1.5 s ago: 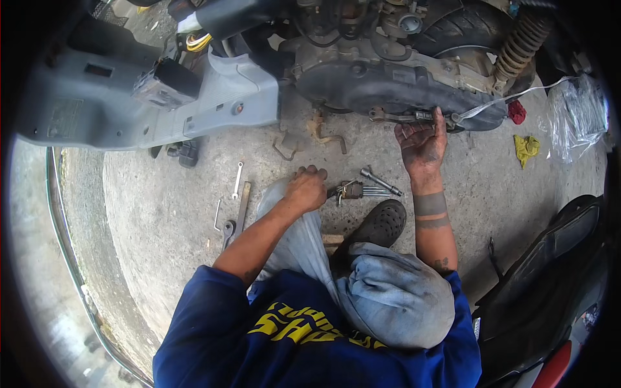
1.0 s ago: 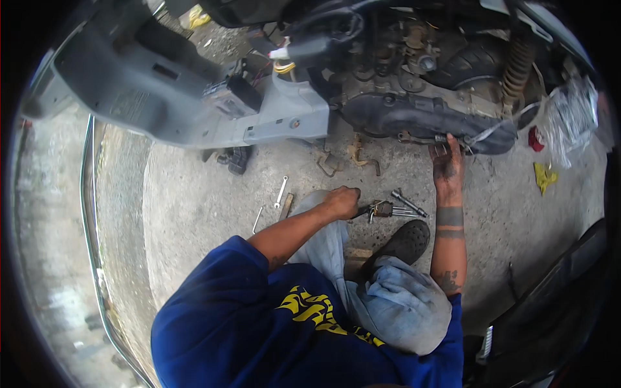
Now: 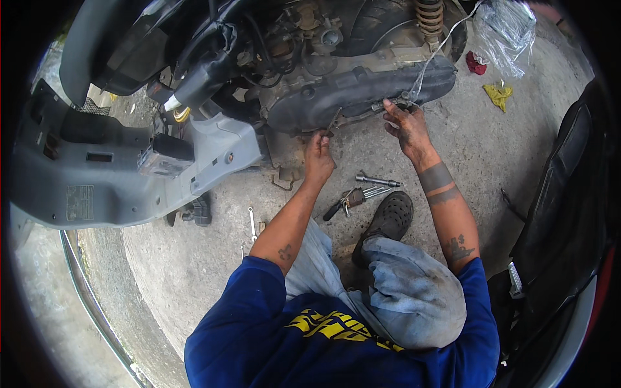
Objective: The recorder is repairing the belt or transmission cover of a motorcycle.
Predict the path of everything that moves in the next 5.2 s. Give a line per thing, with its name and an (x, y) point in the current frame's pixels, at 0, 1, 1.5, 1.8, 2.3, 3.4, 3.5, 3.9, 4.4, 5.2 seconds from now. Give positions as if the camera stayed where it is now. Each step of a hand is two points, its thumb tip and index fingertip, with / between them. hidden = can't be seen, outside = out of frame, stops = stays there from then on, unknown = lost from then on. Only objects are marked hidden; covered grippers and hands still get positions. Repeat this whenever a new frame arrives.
screwdriver with dark handle: (328, 129) (336, 124) (340, 125) (359, 146) (339, 124) (333, 131) (339, 129) (347, 130) (419, 122) (343, 127)
left hand: (327, 136)/(328, 134) (337, 132)/(343, 135) (356, 139)/(357, 143) (361, 151)/(365, 154) (347, 129)/(350, 131) (333, 142)/(338, 146) (340, 138)/(345, 141) (352, 134)/(356, 129) (419, 132)/(416, 133) (353, 129)/(358, 136)
right hand: (387, 102)/(391, 104) (381, 113)/(396, 90) (385, 111)/(396, 92) (393, 105)/(402, 86) (394, 106)/(398, 94) (400, 110)/(392, 96) (386, 121)/(372, 108) (383, 117)/(371, 112) stops

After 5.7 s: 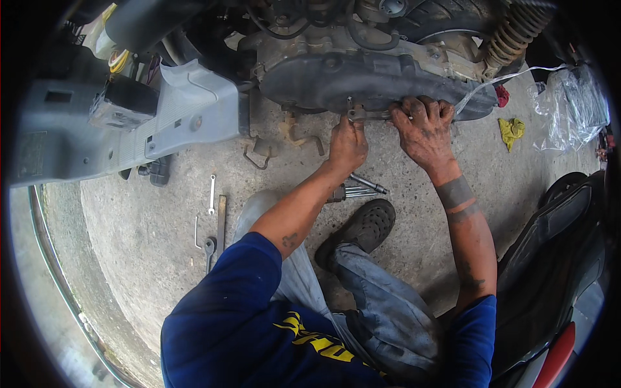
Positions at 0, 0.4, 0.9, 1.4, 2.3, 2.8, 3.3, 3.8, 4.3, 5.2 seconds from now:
screwdriver with dark handle: (351, 114) (353, 113) (351, 113) (413, 146) (349, 109) (354, 112) (351, 110) (418, 142) (349, 112) (365, 114)
left hand: (360, 118)/(356, 111) (358, 119)/(353, 110) (359, 120)/(354, 119) (414, 163)/(402, 167) (363, 124)/(363, 126) (349, 117)/(360, 116) (349, 117)/(363, 122) (419, 156)/(418, 172) (337, 117)/(350, 127) (391, 136)/(367, 117)
right hand: (400, 119)/(394, 107) (401, 117)/(394, 107) (401, 116)/(394, 107) (402, 119)/(395, 110) (360, 111)/(396, 76) (346, 104)/(385, 53) (355, 91)/(375, 48) (380, 84)/(386, 45) (347, 111)/(375, 41) unknown

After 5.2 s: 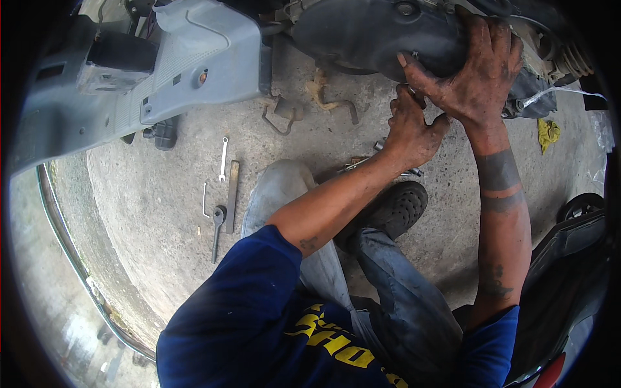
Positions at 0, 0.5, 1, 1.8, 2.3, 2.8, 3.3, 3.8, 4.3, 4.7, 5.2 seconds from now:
screwdriver with dark handle: (412, 87) (407, 88) (407, 86) (412, 86) (412, 84) (406, 106) (409, 93) (411, 96) (416, 97) (414, 103) (380, 87)
left hand: (440, 119)/(414, 91) (439, 126)/(410, 93) (428, 122)/(405, 97) (431, 128)/(406, 91) (433, 118)/(406, 94) (409, 110)/(403, 116) (422, 97)/(422, 98) (424, 119)/(419, 104) (431, 116)/(421, 108) (428, 121)/(424, 112) (387, 94)/(388, 101)

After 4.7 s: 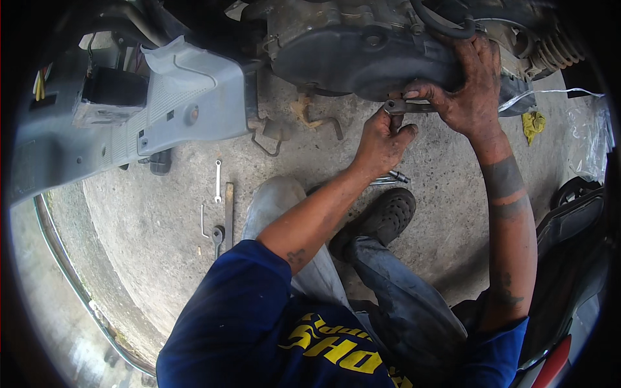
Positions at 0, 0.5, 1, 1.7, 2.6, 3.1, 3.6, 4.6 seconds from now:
screwdriver with dark handle: (397, 116) (364, 104) hidden hidden (398, 105) (475, 205) (340, 136) (441, 224)
metal kick-start lever: (425, 108) (425, 108) (425, 108) (425, 108) (425, 108) (425, 108) (437, 102) (439, 99)
left hand: (411, 132)/(406, 124) (371, 110)/(373, 116) (380, 106)/(376, 103) (376, 133)/(364, 106) (409, 137)/(393, 120) (464, 226)/(461, 209) (353, 157)/(337, 161) (432, 202)/(428, 178)
right hand: (415, 91)/(436, 31) (399, 108)/(428, 28) (367, 92)/(409, 24) (365, 87)/(400, 29) (400, 80)/(431, 24) (464, 60)/(476, 29) (462, 116)/(472, 95) (520, 108)/(501, 119)

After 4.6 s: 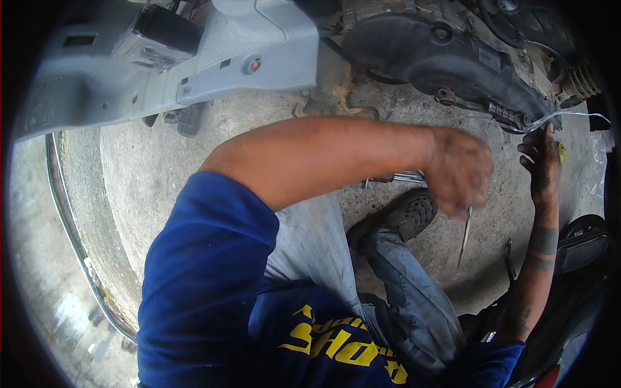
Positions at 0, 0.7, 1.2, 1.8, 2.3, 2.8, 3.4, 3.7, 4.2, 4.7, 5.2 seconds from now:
screwdriver with dark handle: (468, 223) (392, 175) (403, 70) (404, 71) (409, 62) (430, 227) (436, 207) (392, 67) (397, 60) (380, 69) (399, 64)
metal kick-start lever: (477, 107) (474, 98) (470, 99) (466, 101) (459, 99) (461, 93) (462, 96) (463, 96) (458, 89) (460, 94) (462, 96)
left hand: (462, 200)/(461, 177) (392, 185)/(372, 172) (439, 82)/(431, 93) (450, 87)/(445, 93) (442, 85)/(441, 91) (448, 201)/(429, 193) (442, 218)/(436, 200) (439, 78)/(433, 89) (442, 77)/(439, 86) (430, 71)/(430, 84) (442, 82)/(435, 92)
right hand: (549, 128)/(530, 135) (516, 104)/(502, 102) (504, 107)/(500, 102) (499, 101)/(497, 98) (501, 108)/(492, 101) (501, 113)/(487, 109) (504, 107)/(483, 99) (489, 96)/(476, 88) (478, 90)/(471, 87) (501, 106)/(492, 101) (499, 108)/(485, 101)

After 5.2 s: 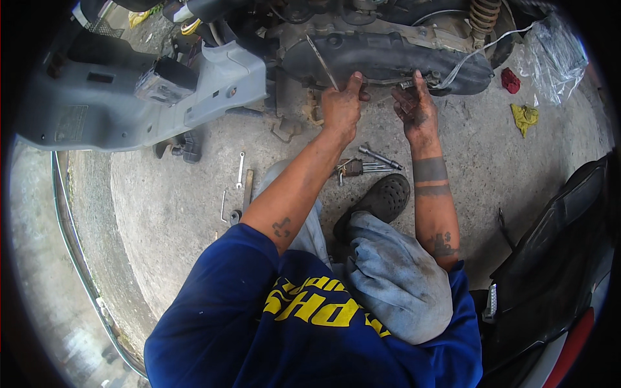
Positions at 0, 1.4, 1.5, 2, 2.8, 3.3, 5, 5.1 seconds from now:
screwdriver with dark handle: (328, 73) (331, 73) (333, 71) (333, 74) (337, 67) (342, 70) (380, 178) (375, 176)
left hand: (361, 75)/(362, 85) (366, 75)/(366, 78) (364, 75)/(365, 79) (363, 77)/(365, 86) (366, 77)/(367, 84) (365, 77)/(365, 87) (374, 175)/(369, 162) (368, 175)/(364, 163)
right hand: (416, 78)/(412, 80) (423, 81)/(422, 83) (427, 76)/(424, 77) (423, 75)/(423, 75) (411, 85)/(411, 85) (410, 86)/(412, 82) (413, 85)/(405, 85) (412, 84)/(405, 84)

